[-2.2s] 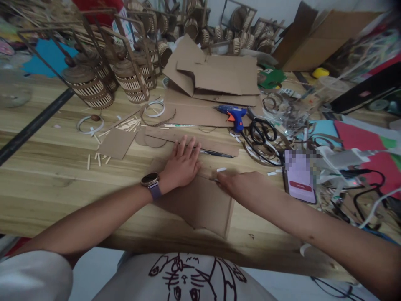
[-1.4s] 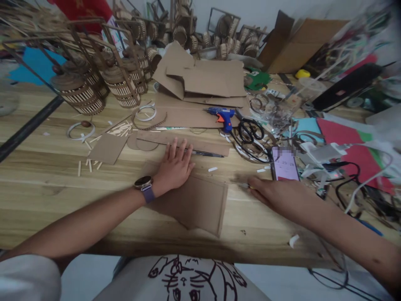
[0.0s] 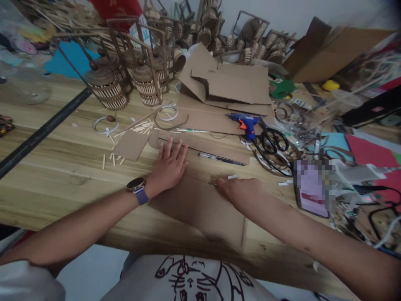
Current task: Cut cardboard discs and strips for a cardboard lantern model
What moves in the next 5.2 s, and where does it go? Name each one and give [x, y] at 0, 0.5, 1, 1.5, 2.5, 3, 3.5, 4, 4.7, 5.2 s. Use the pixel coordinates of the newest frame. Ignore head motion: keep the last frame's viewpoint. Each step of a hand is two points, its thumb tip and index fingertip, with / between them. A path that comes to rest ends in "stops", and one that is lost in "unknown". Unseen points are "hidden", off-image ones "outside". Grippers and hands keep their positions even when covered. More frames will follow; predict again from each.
yellow and black utility knife: [222, 186] [265, 203] [203, 185] [195, 184] [226, 192] [255, 193] [183, 180] [180, 180] [197, 184] [214, 189]
cardboard sheet with white shipping label: [200, 206] [200, 206] [209, 212] [210, 218] stops
left hand: [186, 162]/[186, 146] [185, 163]/[185, 147] [179, 170]/[182, 155] [179, 174]/[182, 158] [179, 174]/[184, 161] [180, 178]/[178, 162] [178, 226]/[179, 195] [178, 230]/[181, 196] [177, 227]/[181, 198] [177, 226]/[180, 198]
right hand: [232, 185]/[223, 187] [266, 201]/[257, 200] [204, 186]/[206, 186] [199, 183]/[201, 185] [240, 193]/[228, 192] [247, 193]/[243, 192] [189, 180]/[191, 181] [191, 180]/[188, 183] [213, 184]/[203, 186] [217, 190]/[217, 190]

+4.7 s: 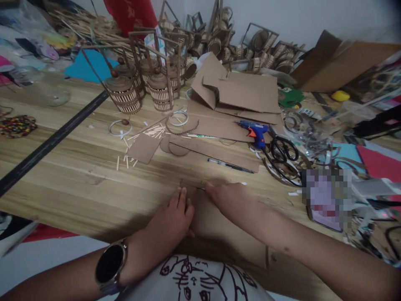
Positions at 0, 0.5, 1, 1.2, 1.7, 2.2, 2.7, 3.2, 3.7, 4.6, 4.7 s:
yellow and black utility knife: [207, 190] [223, 196] [233, 156] [242, 156] [242, 156] [242, 156] [242, 156] [238, 155] [270, 190] [287, 220] [286, 224]
cardboard sheet with white shipping label: [218, 226] [218, 226] [218, 226] [221, 225] [244, 203] [216, 211] [216, 208] [219, 208] stops
left hand: [185, 232]/[189, 203] [185, 231]/[188, 202] [193, 212]/[198, 188] [195, 210]/[195, 191] [204, 198]/[200, 206] [185, 221]/[182, 227] [209, 242]/[223, 218] [206, 232]/[226, 217] [205, 229]/[225, 217] stops
right hand: [223, 191]/[212, 192] [227, 196]/[226, 197] [229, 160]/[231, 153] [231, 190]/[231, 186] [286, 221]/[269, 213] [249, 241]/[239, 235] [240, 228]/[239, 224] [245, 159]/[240, 153] [274, 194]/[260, 193] [288, 221]/[276, 230] [289, 222]/[275, 228]

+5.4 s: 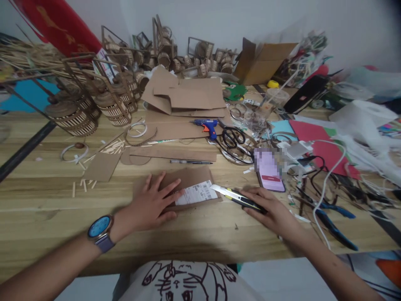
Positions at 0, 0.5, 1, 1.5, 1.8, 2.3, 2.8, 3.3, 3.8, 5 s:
yellow and black utility knife: [240, 199] [245, 206] [239, 198] [244, 205] [237, 199] [229, 199] [228, 196] [226, 203] [222, 211] [202, 234]
cardboard sheet with white shipping label: [177, 191] [178, 191] [177, 190] [175, 187] [174, 189] [173, 194] [170, 200] stops
black and clear pen: [190, 161] [190, 161] [190, 161] [191, 159] [189, 157] [188, 155] stops
left hand: [174, 212]/[184, 191] [173, 210]/[183, 191] [174, 215]/[182, 190] [175, 207]/[182, 188] [178, 206]/[181, 187] [180, 211]/[182, 190] [183, 215]/[211, 179] [184, 213]/[213, 179] [183, 215]/[213, 180] [200, 195]/[213, 184]
right hand: [246, 205]/[236, 192] [252, 212]/[240, 196] [250, 205]/[237, 190] [248, 211]/[237, 195] [242, 207]/[234, 192] [233, 206]/[225, 191] [233, 202]/[224, 187] [232, 211]/[223, 196] [227, 218]/[219, 200] [215, 239]/[206, 219]

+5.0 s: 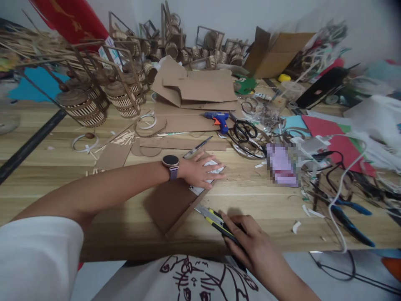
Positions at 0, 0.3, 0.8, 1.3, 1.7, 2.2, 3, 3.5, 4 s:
yellow and black utility knife: [219, 224] [212, 231] [201, 231] [196, 237] [183, 241] [269, 194] [239, 160] stops
thin cardboard strip: hidden hidden hidden hidden hidden hidden [197, 174] [190, 130] [173, 137]
right hand: [229, 230]/[219, 211] [226, 236]/[213, 218] [218, 236]/[205, 221] [214, 237]/[199, 224] [209, 239]/[193, 231] [270, 209]/[261, 187] [228, 181]/[221, 179] [220, 160]/[215, 166] [202, 172]/[199, 171]

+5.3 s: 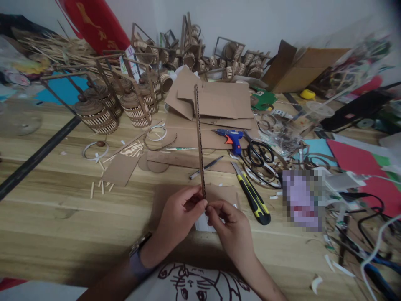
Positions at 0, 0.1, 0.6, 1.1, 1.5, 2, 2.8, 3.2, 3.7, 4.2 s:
thin cardboard strip: [200, 144] [203, 144] [216, 152] [220, 161] [221, 161] [234, 164] [233, 170] [211, 180] [217, 171] [217, 178]
left hand: [205, 202]/[208, 196] [205, 202]/[209, 196] [209, 206]/[207, 202] [208, 208]/[210, 209] [209, 210]/[211, 214] [205, 213]/[208, 216] [206, 211]/[210, 217] [206, 216]/[215, 222] [209, 210]/[215, 210] [204, 210]/[214, 212]
right hand: [208, 206]/[207, 215] [209, 206]/[208, 215] [213, 207]/[212, 215] [212, 203]/[214, 214] [214, 206]/[214, 215] [213, 209]/[211, 217] [218, 216]/[215, 213] [226, 216]/[222, 221] [223, 216]/[214, 216] [217, 212]/[210, 213]

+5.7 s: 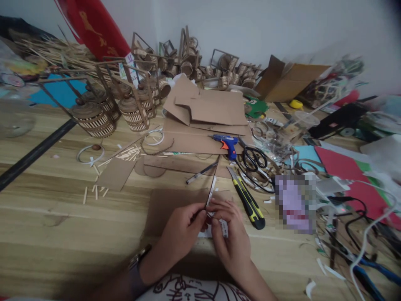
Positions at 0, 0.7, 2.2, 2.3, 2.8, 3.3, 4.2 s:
left hand: [207, 211]/[214, 213] [204, 218]/[214, 215] [205, 215]/[215, 216] [207, 214]/[216, 215] [203, 215]/[213, 206] [205, 215]/[215, 204] [207, 214]/[217, 208]

